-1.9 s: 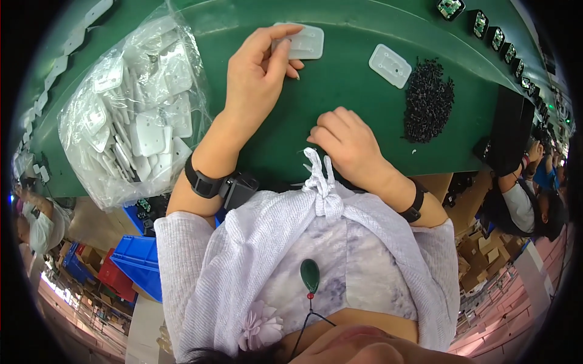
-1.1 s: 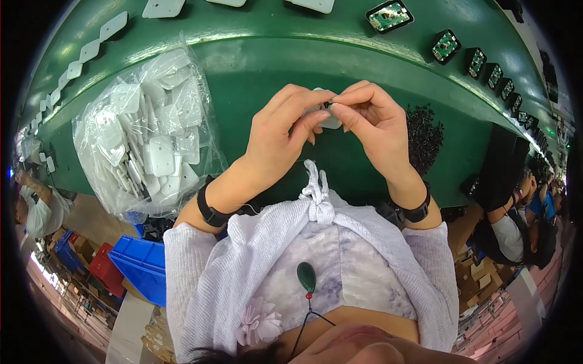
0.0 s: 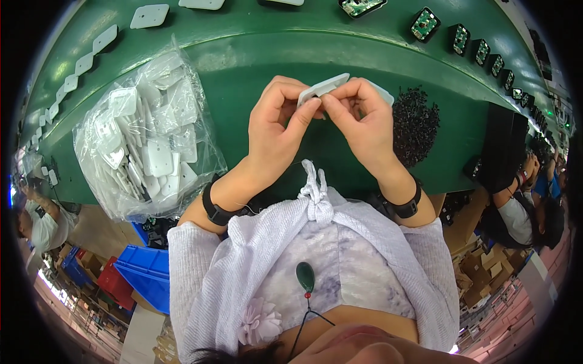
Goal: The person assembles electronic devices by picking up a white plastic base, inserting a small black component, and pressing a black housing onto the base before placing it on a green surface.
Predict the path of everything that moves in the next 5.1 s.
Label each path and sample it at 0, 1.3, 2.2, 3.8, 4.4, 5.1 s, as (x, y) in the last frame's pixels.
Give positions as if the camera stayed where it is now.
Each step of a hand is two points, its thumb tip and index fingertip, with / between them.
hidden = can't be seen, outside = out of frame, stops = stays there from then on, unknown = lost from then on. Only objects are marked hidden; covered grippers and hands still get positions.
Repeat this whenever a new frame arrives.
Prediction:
white plastic base: (323, 87) (301, 73) hidden outside hidden hidden
black housing with circuit board: (362, 5) (359, 10) (306, 68) outside hidden hidden
small black component: (318, 96) (301, 73) hidden hidden hidden hidden
left hand: (313, 102)/(313, 96) (292, 80)/(284, 53) (274, 84)/(298, 57) (164, 157)/(150, 148) (141, 149)/(138, 138) (177, 157)/(161, 154)
right hand: (326, 99)/(330, 98) outside (323, 79)/(309, 57) outside (419, 83)/(421, 74) (404, 87)/(408, 85)

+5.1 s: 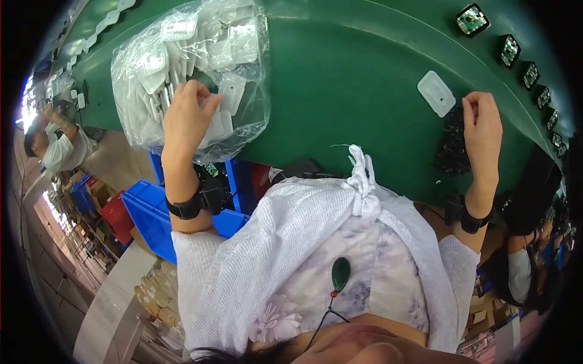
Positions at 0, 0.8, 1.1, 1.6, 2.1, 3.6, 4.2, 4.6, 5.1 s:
white plastic base: hidden (237, 100) (240, 101) (348, 64) (384, 74) (385, 57) (398, 57) (402, 52) (406, 45)
black housing with circuit board: (472, 20) (472, 20) (472, 20) hidden hidden hidden (464, 51) (406, 58) (403, 59)
small black component: hidden (449, 98) (426, 97) (408, 101) (380, 79) (383, 49) (402, 56) hidden hidden
left hand: (219, 99)/(202, 92) (222, 77)/(209, 70) (240, 93)/(221, 82) (329, 73)/(317, 56) (368, 76)/(371, 67) (385, 39)/(391, 23) (385, 62)/(398, 33) (369, 56)/(397, 27) (378, 58)/(401, 38)
right hand: (467, 99)/(471, 99) (454, 103)/(452, 86) (434, 103)/(430, 91) (417, 108)/(416, 100) (390, 90)/(401, 92) unknown

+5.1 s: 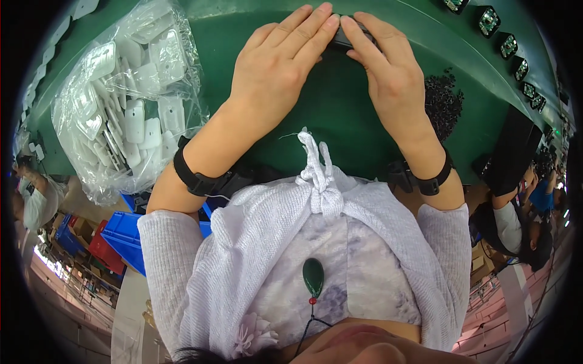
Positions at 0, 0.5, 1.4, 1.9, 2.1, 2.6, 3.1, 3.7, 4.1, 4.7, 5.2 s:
white plastic base: (348, 19) (353, 11) outside outside stops
white plastic base: hidden hidden (175, 113) (143, 108) (155, 82) (300, 48) (337, 59) (371, 77) (376, 62) (368, 76) (339, 45)
black housing with circuit board: (347, 36) outside hidden hidden hidden hidden hidden hidden hidden hidden hidden
small black component: hidden hidden hidden hidden hidden hidden hidden (372, 72) (362, 65) (356, 73) (326, 40)
left hand: (317, 40)/(341, 13) (330, 33)/(316, 10) (168, 113)/(152, 101) (136, 108)/(125, 96) (146, 84)/(136, 61) (301, 56)/(294, 38) (333, 50)/(343, 38) (355, 72)/(364, 62) (352, 70)/(356, 62) (348, 72)/(346, 71) (309, 29)/(316, 28)
right hand: (360, 50)/(345, 21) (374, 26)/outside outside (455, 76)/(463, 64) (430, 70)/(437, 66) (421, 71)/(427, 75) (397, 66)/(394, 60) (380, 79)/(383, 74) (374, 74)/(382, 74) (365, 81)/(381, 61) (368, 37)/(382, 22)

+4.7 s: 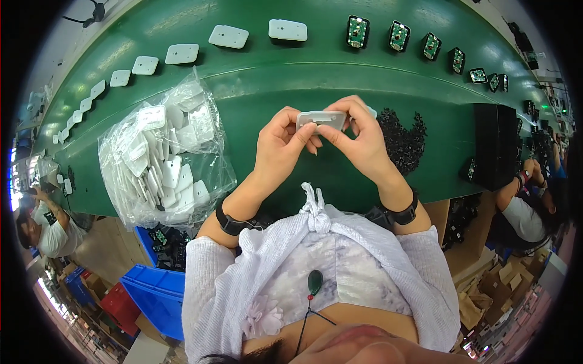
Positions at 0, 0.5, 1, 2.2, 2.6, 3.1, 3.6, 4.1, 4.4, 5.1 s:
white plastic base: (322, 121) (303, 108) (288, 96) hidden (315, 96) (328, 41) (333, 19) (315, 16) stops
white plastic base: hidden hidden hidden hidden hidden (166, 175) (177, 165) (195, 150) (266, 135) (307, 116)
black housing with circuit board: (357, 32) (357, 32) (357, 37) (304, 102) (307, 83) (322, 28) (332, 28) hidden hidden hidden
small black component: (316, 123) (295, 106) (286, 98) hidden hidden hidden hidden hidden hidden hidden
left hand: (310, 123)/(310, 123) (283, 101)/(288, 100) (300, 106)/(279, 79) (277, 121)/(295, 96) (302, 106)/(297, 96) (227, 137)/(217, 137) (179, 174)/(171, 161) (187, 160)/(185, 143) (253, 131)/(258, 117) (291, 112)/(292, 96)
right hand: (324, 126)/(331, 109) (320, 96)/(328, 82) (344, 23)/(350, 19) (316, 111)/(304, 92) (315, 93)/(309, 67) (328, 36)/(319, 19) (333, 10)/(325, 2) (381, 99)/(382, 86) (396, 112)/(401, 101) (387, 110)/(394, 111)

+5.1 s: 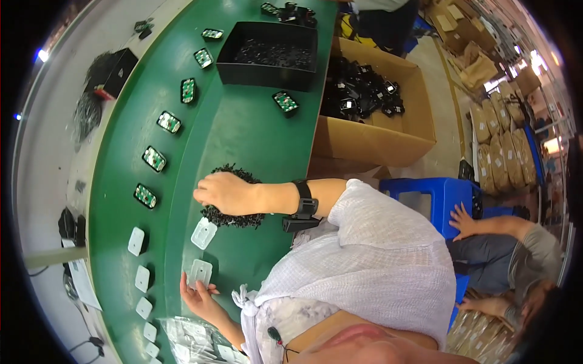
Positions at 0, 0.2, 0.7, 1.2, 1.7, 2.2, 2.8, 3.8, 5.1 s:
white plastic base: (200, 274) (204, 265) (200, 263) (207, 258) (197, 269) (198, 270) (176, 306) (175, 293) (198, 285)
small black component: hidden hidden hidden hidden (205, 265) hidden hidden hidden (206, 278)
left hand: (197, 280)/(188, 273) (195, 271)/(191, 266) (192, 263)/(191, 262) (206, 261)/(204, 257) (208, 270)/(203, 266) (209, 262)/(207, 262) (179, 294)/(178, 294) (183, 287)/(181, 288) (205, 284)/(204, 277)
right hand: (204, 209)/(205, 203) (198, 238)/(196, 237) (196, 260)/(191, 254) (209, 254)/(208, 251) (209, 262)/(209, 258) (178, 250)/(175, 244) (169, 284)/(167, 279) (177, 270)/(178, 265) (208, 275)/(195, 266)

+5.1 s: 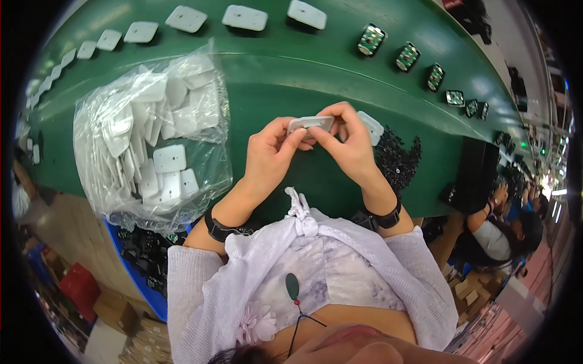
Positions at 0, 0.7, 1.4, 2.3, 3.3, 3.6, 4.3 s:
white plastic base: (311, 126) (286, 131) (309, 101) hidden (338, 57) (334, 36) (336, 41)
white plastic base: (169, 158) (169, 158) (169, 158) (169, 158) (169, 158) (177, 155) (268, 133)
black housing with circuit board: (371, 39) (371, 39) (365, 79) (304, 101) (330, 47) (320, 39) hidden
small black component: (306, 128) (283, 128) (308, 101) hidden hidden hidden hidden
left hand: (302, 129)/(306, 125) (276, 110)/(275, 111) (292, 114)/(310, 85) (274, 119)/(297, 94) (173, 147)/(170, 145) (190, 157)/(164, 147) (247, 135)/(253, 130)
right hand: (312, 132)/(322, 115) (370, 70)/(384, 57) (369, 88)/(370, 66) (316, 115)/(309, 91) (343, 56)/(330, 35) (335, 35)/(325, 26) (402, 134)/(403, 123)

